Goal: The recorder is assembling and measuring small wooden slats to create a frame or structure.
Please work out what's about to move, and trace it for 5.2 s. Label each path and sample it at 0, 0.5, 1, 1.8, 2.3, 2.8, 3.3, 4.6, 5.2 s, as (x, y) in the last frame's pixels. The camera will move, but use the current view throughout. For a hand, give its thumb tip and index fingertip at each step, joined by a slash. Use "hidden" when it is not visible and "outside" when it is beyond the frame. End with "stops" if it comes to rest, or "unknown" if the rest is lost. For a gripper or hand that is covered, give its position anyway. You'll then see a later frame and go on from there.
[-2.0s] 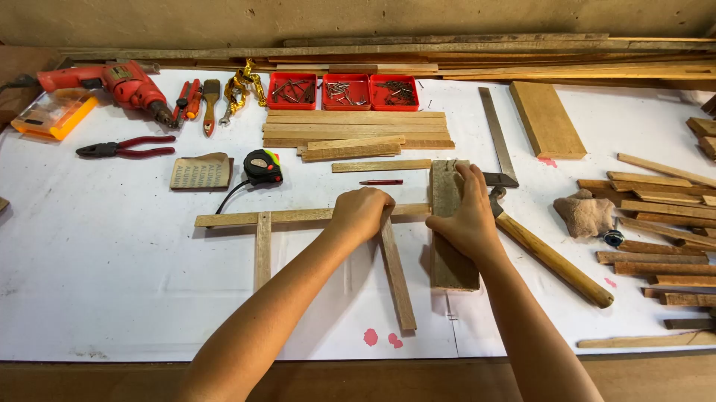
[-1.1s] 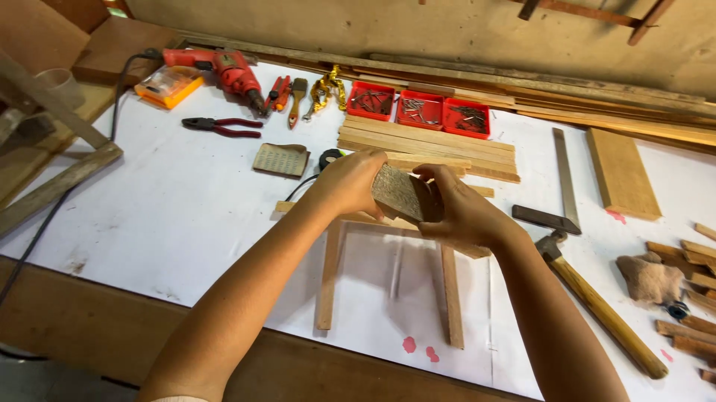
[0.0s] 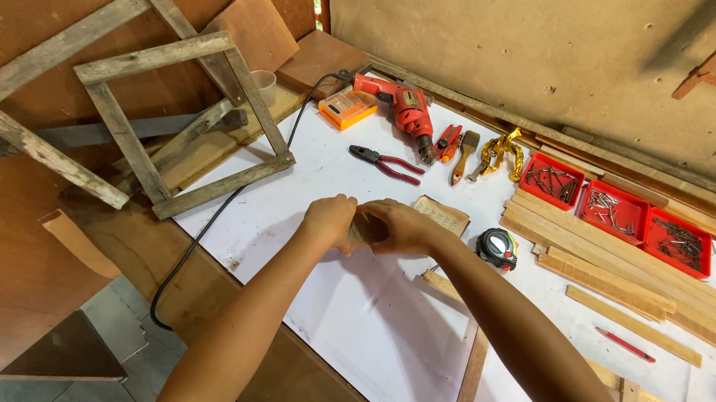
wooden slat frame with two crosspieces: (517, 335) (517, 335) (517, 335) (570, 357) (584, 361) (576, 349) (582, 353) (587, 301) (568, 278)
left hand: (343, 256)/(346, 214) (417, 262)/(409, 226) (535, 362)/(533, 341) outside/(619, 399) (562, 376)/(559, 330) (540, 336)/(541, 325) (534, 335)/(562, 335) (582, 328)/(574, 330) (603, 339)/(600, 334)
right hand: (376, 252)/(356, 210) (418, 263)/(421, 229) (597, 375)/(594, 356) outside (600, 394)/(607, 360) (576, 365)/(576, 341) (592, 374)/(590, 352) (632, 356)/(651, 355) (622, 363)/(618, 346)

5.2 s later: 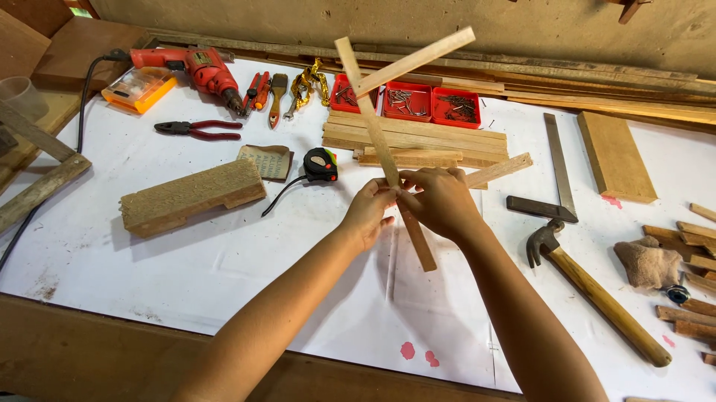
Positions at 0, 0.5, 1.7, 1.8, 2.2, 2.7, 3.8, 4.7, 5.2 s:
wooden slat frame with two crosspieces: (387, 162) (394, 195) (392, 281) stops
left hand: (397, 188)/(397, 186) (416, 206)/(417, 218) (414, 288)/(391, 276) (421, 272)/(408, 263) (483, 232)/(478, 224) (543, 208)/(540, 195) (524, 226)/(528, 207) (421, 142)/(419, 132) (407, 137)/(403, 130)
right hand: (399, 194)/(398, 185) (419, 208)/(415, 196) (426, 279)/(425, 266) (435, 263)/(432, 252) (511, 222)/(512, 214) (553, 193)/(561, 182) (540, 202)/(566, 181) (452, 144)/(453, 138) (453, 144)/(457, 132)

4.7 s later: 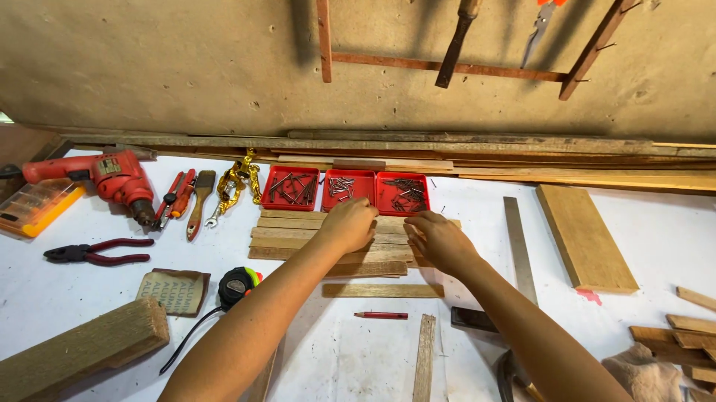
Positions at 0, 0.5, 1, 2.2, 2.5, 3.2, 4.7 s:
long wooden slat: hidden (363, 217) (362, 220) (351, 257) (355, 300) (358, 327) (350, 322)
left hand: (372, 232)/(370, 220) (358, 226)/(353, 218) (356, 226)/(353, 213) (348, 268)/(356, 248) (344, 312)/(348, 293) (364, 341)/(373, 314) (319, 306)/(330, 291)
right hand: (407, 233)/(408, 224) (409, 231)/(413, 214) (409, 238)/(417, 221) (422, 275)/(421, 257) (426, 323)/(420, 298) (408, 357)/(438, 346) (361, 338)/(375, 326)

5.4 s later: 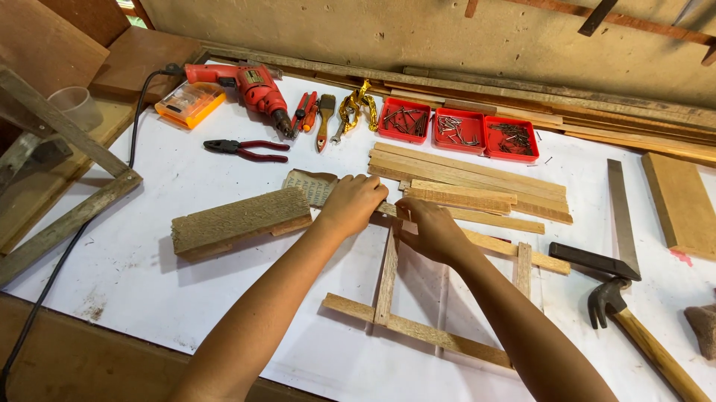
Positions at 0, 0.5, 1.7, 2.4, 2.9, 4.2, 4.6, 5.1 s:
wooden slat frame with two crosspieces: (431, 335) (431, 335) (428, 367) (443, 362) (443, 362) (443, 368) (442, 364) (446, 371)
long wooden slat: (459, 234) (462, 238) (472, 243) (464, 252) (472, 252) (479, 252) (478, 255) (469, 260)
left hand: (367, 203)/(379, 196) (388, 230)/(388, 207) (409, 248)/(385, 234) (383, 216)/(375, 215) (368, 222)/(375, 219) (529, 274)/(540, 269) (537, 286)/(537, 278) (534, 280)/(537, 276)
right hand: (396, 230)/(399, 209) (400, 222)/(399, 208) (417, 224)/(412, 212) (428, 238)/(428, 222) (435, 242)/(430, 234) (555, 282)/(552, 273) (555, 289)/(550, 275) (547, 289)/(544, 276)

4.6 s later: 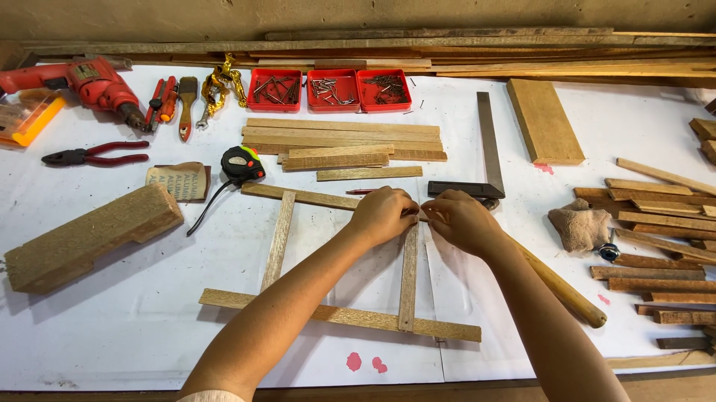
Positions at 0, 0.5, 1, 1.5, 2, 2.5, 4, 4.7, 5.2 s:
wooden slat frame with two crosspieces: (340, 315) (345, 320) (347, 316) (347, 316) (342, 309) (343, 313) (342, 317) (326, 303) (326, 303)
left hand: (413, 220)/(414, 213) (411, 216)/(415, 211) (386, 217)/(392, 206) (265, 208)/(279, 185) (276, 202)/(283, 188) (280, 202)/(289, 191) (419, 226)/(401, 207) (304, 188)/(293, 181) (226, 160)/(230, 141)
right hand: (429, 219)/(426, 207) (422, 220)/(421, 209) (423, 216)/(411, 199) (309, 216)/(306, 190) (299, 202)/(295, 191) (302, 203)/(298, 193) (424, 216)/(417, 208) (322, 189)/(312, 179) (246, 174)/(238, 142)

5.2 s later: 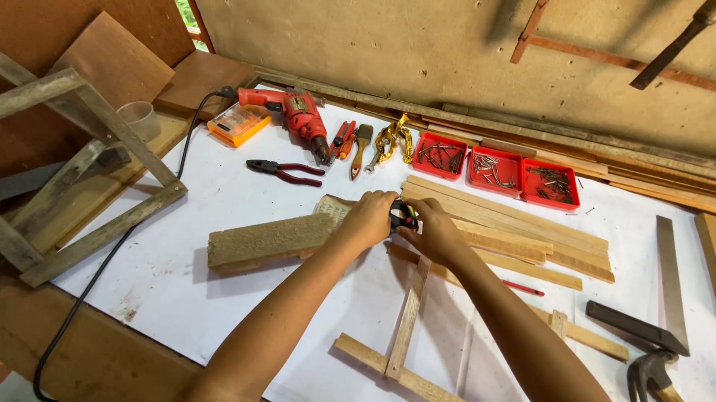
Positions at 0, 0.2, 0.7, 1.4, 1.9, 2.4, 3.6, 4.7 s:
black and neon tape measure: (403, 216) (404, 214) (407, 213) (438, 224) (456, 232) (471, 242) (450, 246) (451, 257)
left hand: (386, 211)/(396, 195) (395, 223)/(395, 204) (406, 218)/(396, 204) (415, 210)/(424, 209) (428, 231)/(434, 222) (435, 235)/(444, 231) (419, 240)/(420, 244) (397, 247)/(396, 246)
right hand: (402, 232)/(406, 200) (393, 234)/(402, 196) (396, 238)/(402, 196) (466, 237)/(452, 200) (465, 242)/(462, 216) (475, 258)/(478, 229) (443, 262)/(449, 241) (437, 271)/(448, 260)

